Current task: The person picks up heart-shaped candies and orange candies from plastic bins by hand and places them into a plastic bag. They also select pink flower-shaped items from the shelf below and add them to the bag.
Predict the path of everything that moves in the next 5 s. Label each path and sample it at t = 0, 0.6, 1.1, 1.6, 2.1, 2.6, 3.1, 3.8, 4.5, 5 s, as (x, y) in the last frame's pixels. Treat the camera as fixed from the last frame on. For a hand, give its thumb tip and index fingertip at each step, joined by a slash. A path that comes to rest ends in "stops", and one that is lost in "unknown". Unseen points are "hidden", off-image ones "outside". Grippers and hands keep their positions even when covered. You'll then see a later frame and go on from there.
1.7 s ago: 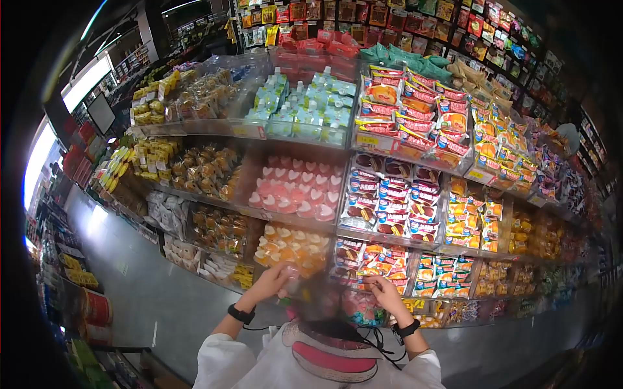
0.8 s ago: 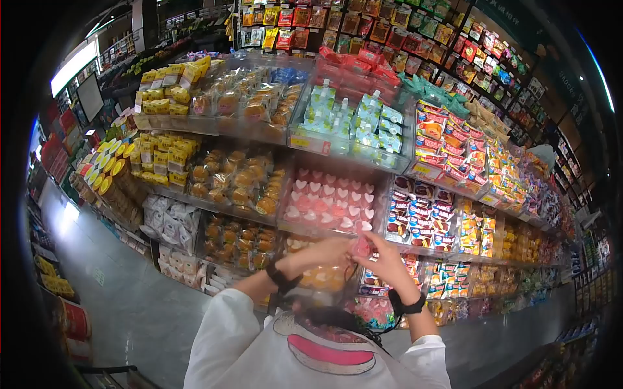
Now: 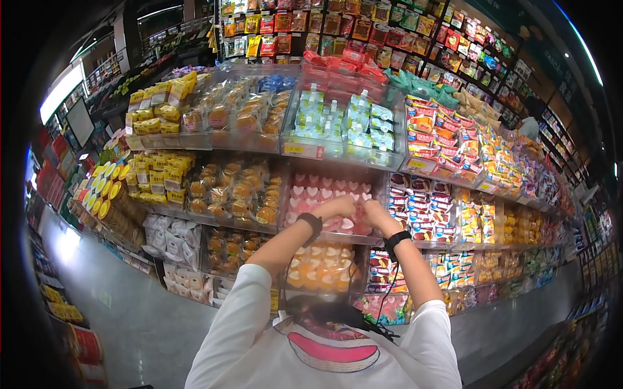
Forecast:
left hand: (350, 211)/(350, 211) (351, 213)/(351, 214) (354, 213)/(355, 215) (349, 208)/(347, 205) (319, 197)/(319, 197) (310, 209)/(317, 206) (319, 217)/(321, 213) (318, 224)/(321, 213) (317, 224)/(319, 214) (317, 224)/(318, 217)

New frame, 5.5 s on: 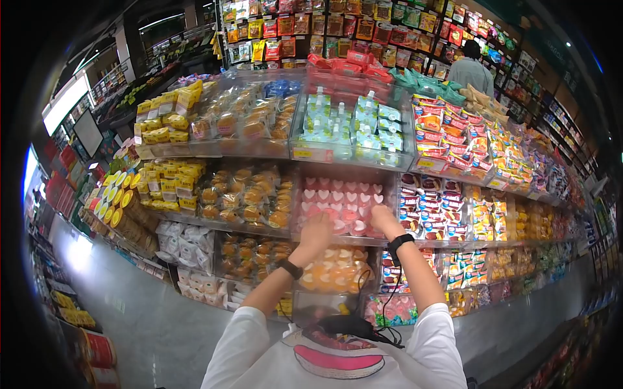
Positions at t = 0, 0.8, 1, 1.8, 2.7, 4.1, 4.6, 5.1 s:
pink heart jelly cup: hidden hidden hidden hidden hidden (421, 300) (397, 278) (348, 232)
left hand: (331, 225)/(327, 219) (331, 223)/(326, 219) (331, 223)/(326, 219) (355, 274)/(354, 271) (398, 318)/(395, 317) (425, 299)/(433, 292) (377, 278)/(375, 268) (343, 232)/(346, 223)
right hand: (371, 220)/(374, 216) (372, 224)/(370, 206) (372, 224)/(367, 213) (426, 269)/(423, 258) (409, 316)/(411, 312) (425, 301)/(420, 301) (403, 281)/(402, 280) (356, 233)/(362, 234)

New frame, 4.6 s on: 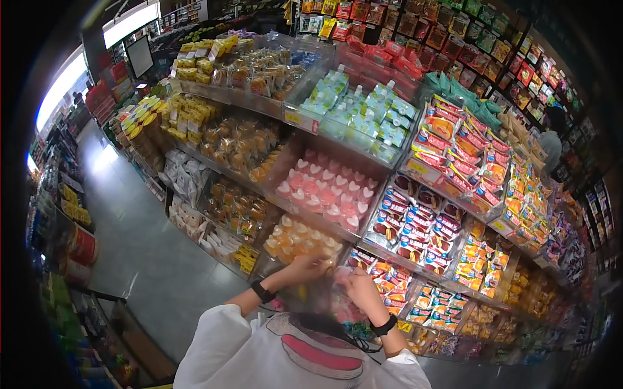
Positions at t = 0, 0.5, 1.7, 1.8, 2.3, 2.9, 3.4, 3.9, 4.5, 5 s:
pink heart jelly cup: (341, 277) (294, 202) (319, 160) (321, 160) (321, 165) hidden hidden hidden hidden hidden
left hand: (324, 268)/(329, 259) (287, 199)/(296, 192) (314, 153)/(312, 158) (315, 152)/(314, 157) (312, 158)/(313, 158) (303, 165)/(301, 167) (296, 170)/(297, 172) (292, 178)/(292, 179) (299, 196)/(297, 186) (298, 201)/(297, 181)
right hand: (345, 283)/(345, 281) (300, 205)/(308, 209) (315, 166)/(317, 160) (320, 170)/(320, 164) (323, 174)/(324, 174) (315, 172)/(320, 163) (302, 169)/(302, 165) (306, 168)/(307, 168) (305, 167)/(305, 167) (307, 179)/(305, 173)

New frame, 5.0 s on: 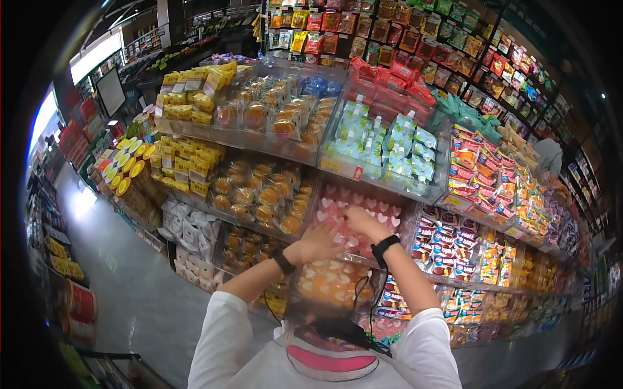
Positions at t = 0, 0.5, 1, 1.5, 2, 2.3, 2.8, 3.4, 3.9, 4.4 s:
pink heart jelly cup: hidden hidden hidden hidden hidden hidden hidden hidden (411, 295) (374, 216)
left hand: (345, 248)/(334, 226) (344, 250)/(335, 229) (344, 247)/(341, 232) (363, 331)/(360, 329) (381, 337)/(378, 328) (383, 337)/(379, 329) (389, 331)/(383, 327) (379, 334)/(380, 329) (401, 292)/(398, 277) (363, 210)/(361, 205)
right hand: (346, 223)/(341, 217) (346, 246)/(345, 233) (376, 253)/(370, 240) (436, 325)/(434, 322) (400, 344)/(397, 342) (382, 340)/(380, 330) (386, 335)/(383, 330) (413, 328)/(407, 326) (406, 309)/(408, 285) (369, 220)/(377, 204)

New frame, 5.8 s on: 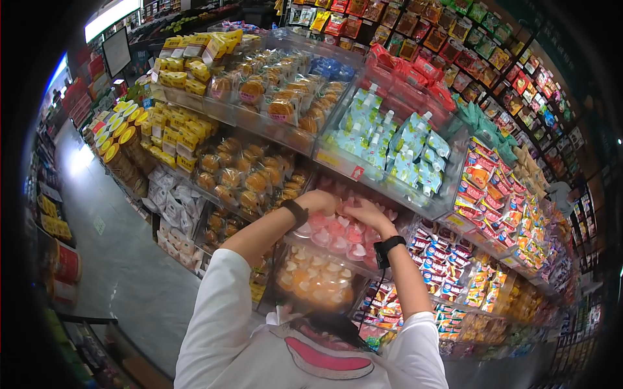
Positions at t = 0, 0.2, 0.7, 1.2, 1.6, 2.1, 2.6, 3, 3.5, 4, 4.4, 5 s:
left hand: (328, 210)/(335, 207) (323, 211)/(337, 205) (331, 214)/(334, 206) (330, 212)/(331, 205) (328, 212)/(330, 205) (377, 225)/(379, 222) (368, 240)/(368, 240) (363, 242)/(363, 240) (300, 312)/(300, 307) (338, 346)/(336, 343) (360, 345)/(366, 334) (362, 344)/(363, 332)
right hand: (342, 209)/(346, 207) (339, 215)/(347, 204) (337, 218)/(343, 201) (338, 216)/(345, 209) (360, 217)/(365, 207) (375, 236)/(381, 229) (380, 243)/(381, 237) (381, 251)/(375, 241) (421, 332)/(420, 322) (380, 360)/(381, 355) (371, 344)/(372, 340) (363, 336)/(364, 336)

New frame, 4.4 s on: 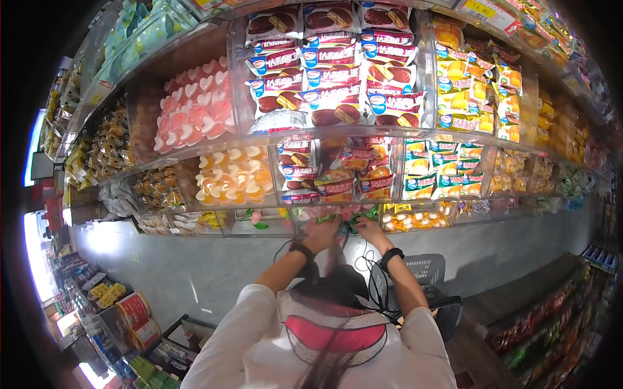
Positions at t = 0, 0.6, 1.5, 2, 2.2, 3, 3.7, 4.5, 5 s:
pink heart jelly cup: hidden hidden (246, 223) (135, 158) (151, 100) (214, 79) (222, 91) stops
left hand: (336, 233)/(339, 216) (341, 231)/(339, 213) (250, 230)/(242, 214) (134, 156)/(141, 145) (144, 90)/(163, 93) (194, 105)/(200, 100) (204, 122)/(214, 106) (168, 163)/(172, 150) (141, 220)/(143, 193)
right hand: (356, 226)/(357, 219) (341, 218)/(345, 217) (268, 234)/(269, 232) (134, 175)/(121, 157) (142, 113)/(133, 90) (221, 73)/(227, 65) (218, 79)/(225, 69) (208, 106)/(209, 100) (146, 170)/(141, 149)

